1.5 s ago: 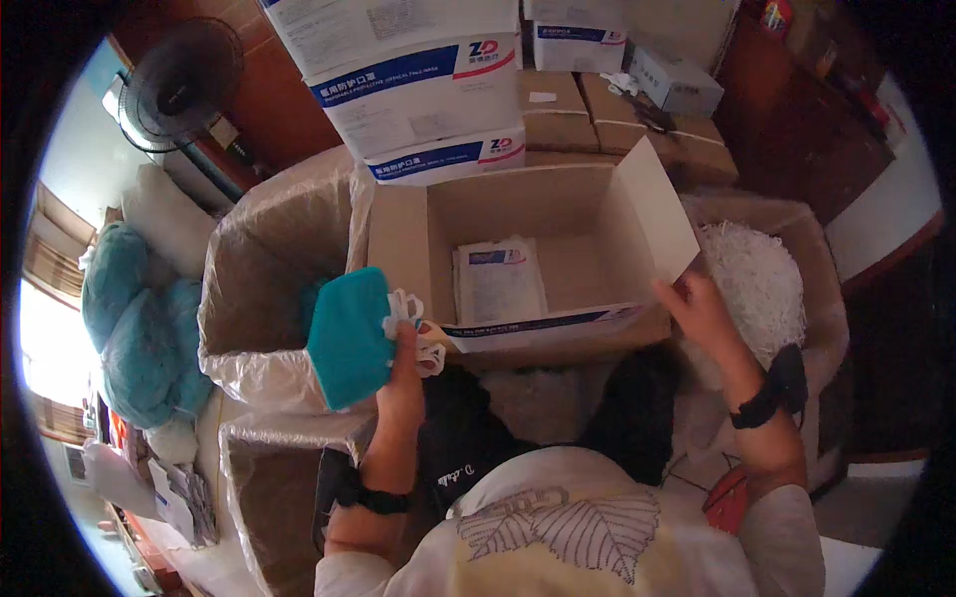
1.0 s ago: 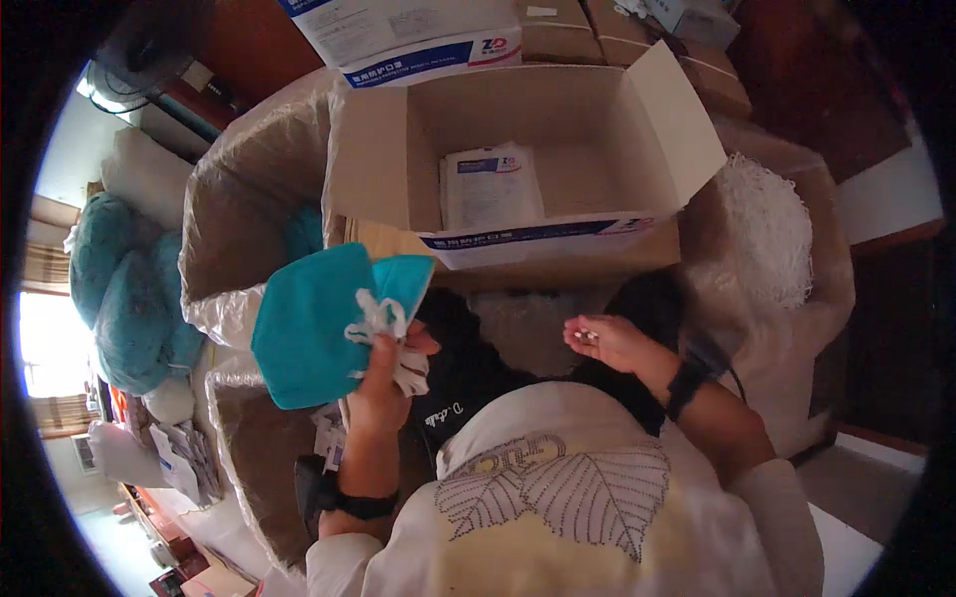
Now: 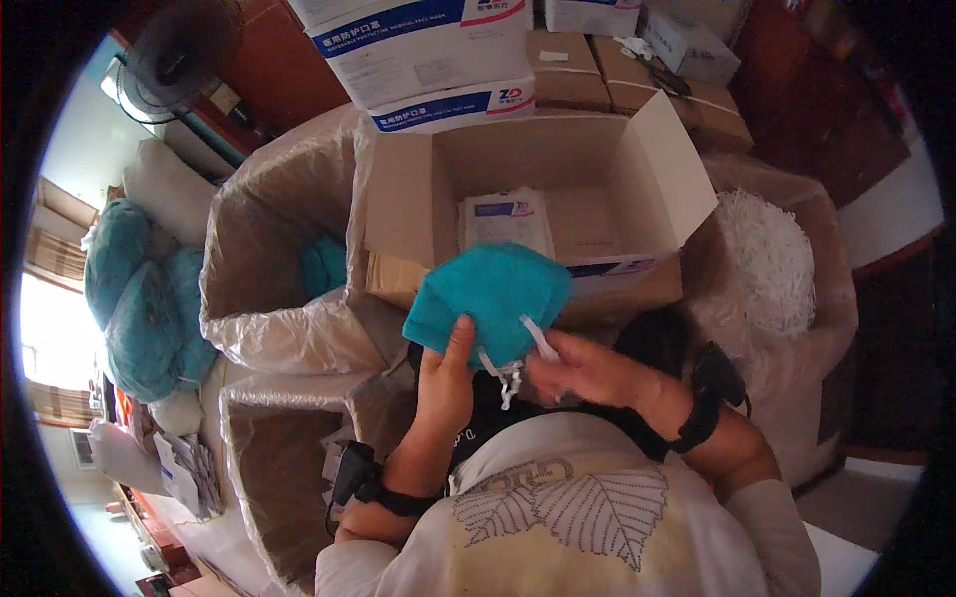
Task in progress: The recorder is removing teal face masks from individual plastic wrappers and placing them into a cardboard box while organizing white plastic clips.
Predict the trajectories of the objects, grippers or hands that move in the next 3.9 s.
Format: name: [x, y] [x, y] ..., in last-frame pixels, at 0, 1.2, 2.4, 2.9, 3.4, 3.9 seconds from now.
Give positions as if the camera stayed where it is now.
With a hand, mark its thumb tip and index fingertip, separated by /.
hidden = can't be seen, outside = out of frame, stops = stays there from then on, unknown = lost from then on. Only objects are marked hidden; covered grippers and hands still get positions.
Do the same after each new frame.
stack of teal masks: [490, 303] [541, 397] [544, 409] [518, 415] [499, 464] [507, 431]
bunch of white mask straps: [515, 369] [640, 335] [550, 361] [557, 337] [577, 438] [573, 373]
left hand: [464, 326]/[472, 307] [521, 384]/[518, 374] [522, 409]/[521, 381] [494, 394]/[490, 373] [476, 441]/[473, 418] [484, 393]/[482, 393]
right hand: [531, 368]/[514, 361] [616, 351]/[646, 333] [549, 380]/[528, 375] [550, 343]/[538, 359] [581, 482]/[614, 469] [572, 381]/[570, 376]

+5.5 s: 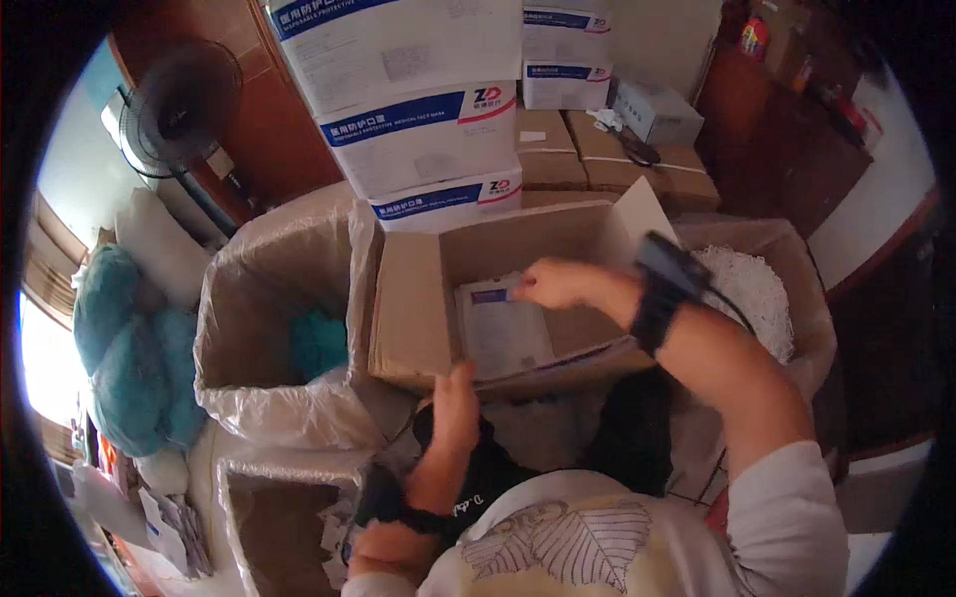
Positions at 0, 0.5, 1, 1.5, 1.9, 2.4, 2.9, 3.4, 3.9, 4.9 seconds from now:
bunch of white mask wrappers: [502, 324] [496, 328] [568, 221] [539, 389] [479, 416] [458, 419] [469, 418] [532, 490] [515, 496] [512, 501]
left hand: [472, 378]/[466, 361] [465, 373]/[464, 359] [455, 363]/[433, 337] [522, 409]/[482, 365] [408, 415]/[444, 383] [399, 407]/[435, 381] [417, 423]/[419, 403] [536, 467]/[530, 461] [517, 470]/[505, 470] [515, 470]/[505, 467]
right hand: [513, 301]/[527, 292] [505, 334]/[513, 329] [609, 230]/[584, 219] [571, 408]/[564, 358] [550, 471]/[560, 431] [523, 483]/[532, 451] [523, 437]/[528, 431] [566, 469]/[572, 449] [537, 469]/[542, 444] [533, 476]/[550, 460]

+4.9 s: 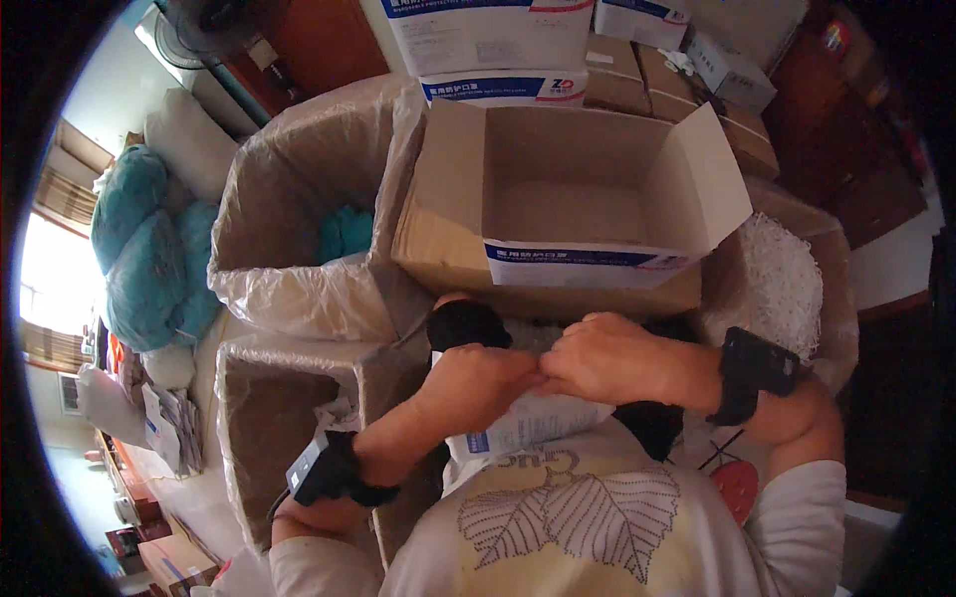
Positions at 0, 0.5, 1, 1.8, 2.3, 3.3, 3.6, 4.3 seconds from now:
bunch of white mask wrappers: [523, 415] [499, 376] [506, 420] [514, 427] [521, 441] [518, 432] [526, 414] [551, 428]
stack of teal masks: hidden [502, 373] [542, 415] [545, 421] [547, 429] [543, 424] [545, 411] [560, 418]
left hand: [533, 380]/[521, 375] [452, 340]/[459, 355] [511, 370]/[509, 377] [525, 376]/[524, 382] [537, 397]/[534, 417] [530, 400]/[528, 403] [528, 380]/[534, 361] [528, 385]/[528, 394]
right hand: [550, 392]/[571, 378] [587, 431]/[594, 416] [534, 377]/[535, 369] [541, 385]/[555, 378] [566, 420]/[575, 411] [562, 409]/[576, 408] [553, 386]/[570, 383] [608, 426]/[627, 428]

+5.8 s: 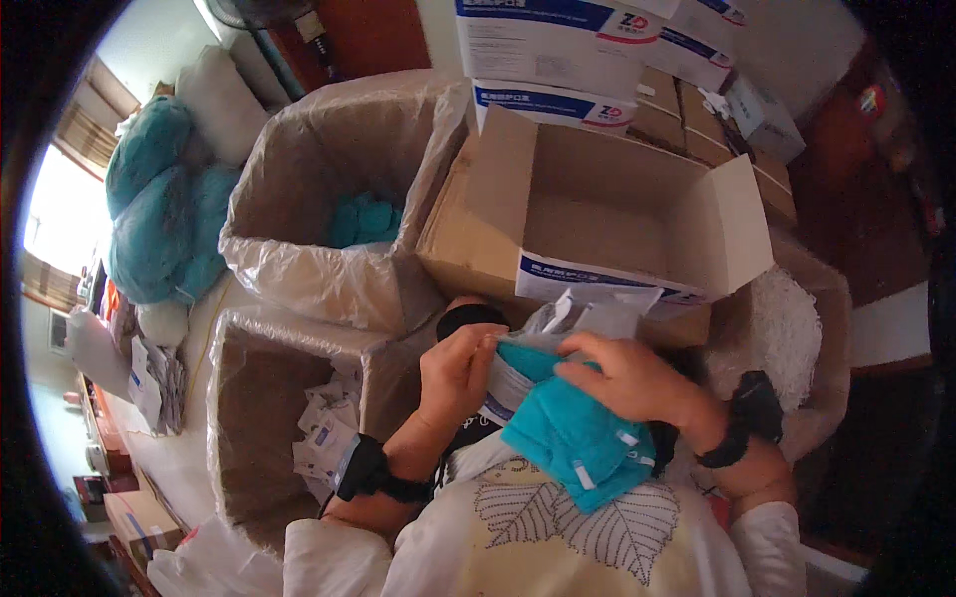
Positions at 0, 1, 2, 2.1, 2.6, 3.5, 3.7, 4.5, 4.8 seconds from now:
stack of teal masks: [575, 425] [601, 358] [596, 259] [597, 277] [621, 297] [616, 332] [615, 312] [636, 280] [639, 273]
left hand: [490, 335]/[497, 331] [531, 320]/[556, 291] [562, 275]/[575, 253] [559, 281]/[571, 262] [508, 270]/[547, 263] [540, 278]/[573, 261] [530, 296]/[580, 270] [570, 253]/[549, 178] [551, 233]/[566, 207]
right hand: [569, 368]/[569, 361] [667, 345]/[652, 315] [726, 345]/[720, 350] [723, 371]/[722, 371] [705, 287]/[705, 293] [682, 330]/[683, 321] [674, 278]/[681, 274] [692, 293]/[711, 221] [701, 274]/[716, 206]

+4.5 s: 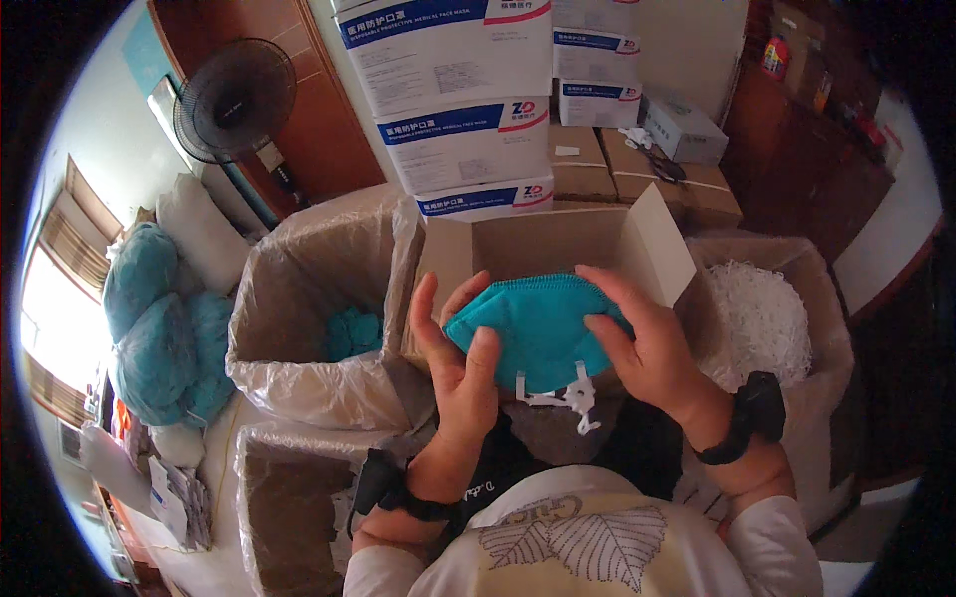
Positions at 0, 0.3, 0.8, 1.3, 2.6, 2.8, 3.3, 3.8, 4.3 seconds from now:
stack of teal masks: [538, 331] [542, 326] [527, 303] [542, 186] [637, 182] [598, 180] [643, 139] [658, 147] [439, 442]
left hand: [480, 328]/[461, 279] [472, 317]/[483, 294] [461, 283]/[449, 258] [566, 327]/[567, 288] [498, 331]/[485, 268] [597, 325]/[601, 246] [590, 392]/[597, 392] [566, 403]/[558, 389] [499, 367]/[528, 375]
right hand: [588, 326]/[586, 267] [587, 310]/[581, 255] [581, 316]/[579, 232] [629, 172]/[613, 161] [722, 172]/[700, 149] [686, 168]/[660, 148] [720, 138]/[693, 125] [709, 149]/[693, 141] [520, 418]/[506, 395]

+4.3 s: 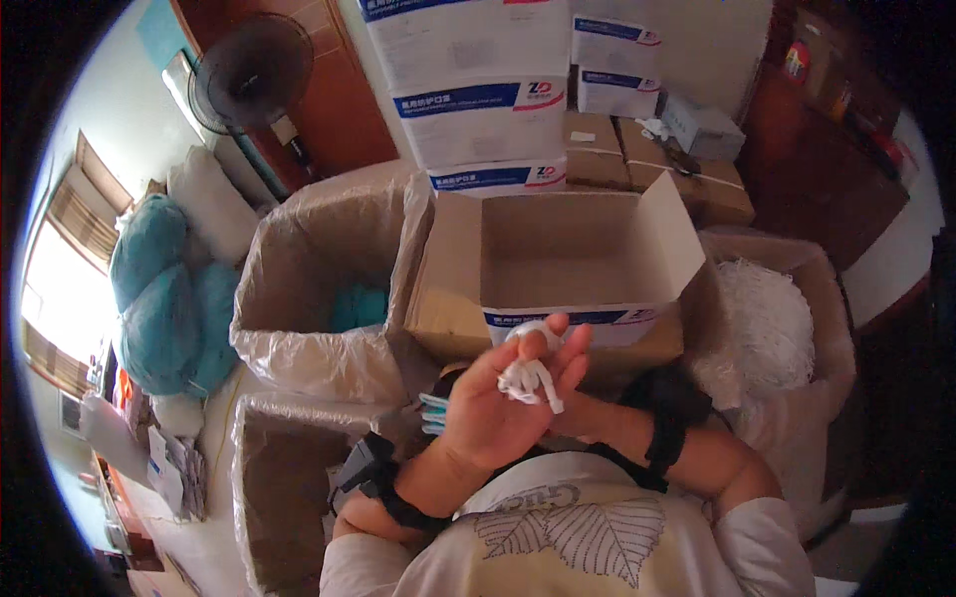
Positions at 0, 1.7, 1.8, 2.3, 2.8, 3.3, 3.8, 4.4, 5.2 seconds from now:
stack of teal masks: [436, 413] [547, 350] [545, 352] [558, 370] [560, 358] [453, 365] [559, 350] [512, 343] [504, 367]
left hand: [501, 337]/[529, 347] [501, 354]/[528, 344] [498, 352]/[527, 342] [516, 379]/[539, 386] [494, 364]/[510, 381] [387, 352]/[399, 349] [449, 345]/[467, 342] [468, 353]/[502, 350] [443, 351]/[457, 368]
right hand: [519, 395]/[507, 372] [517, 365]/[523, 394] [517, 368]/[525, 397] [532, 375]/[528, 413] [531, 398]/[531, 413] [602, 421]/[604, 435] [488, 382]/[488, 365] [499, 383]/[487, 386] [541, 429]/[560, 445]

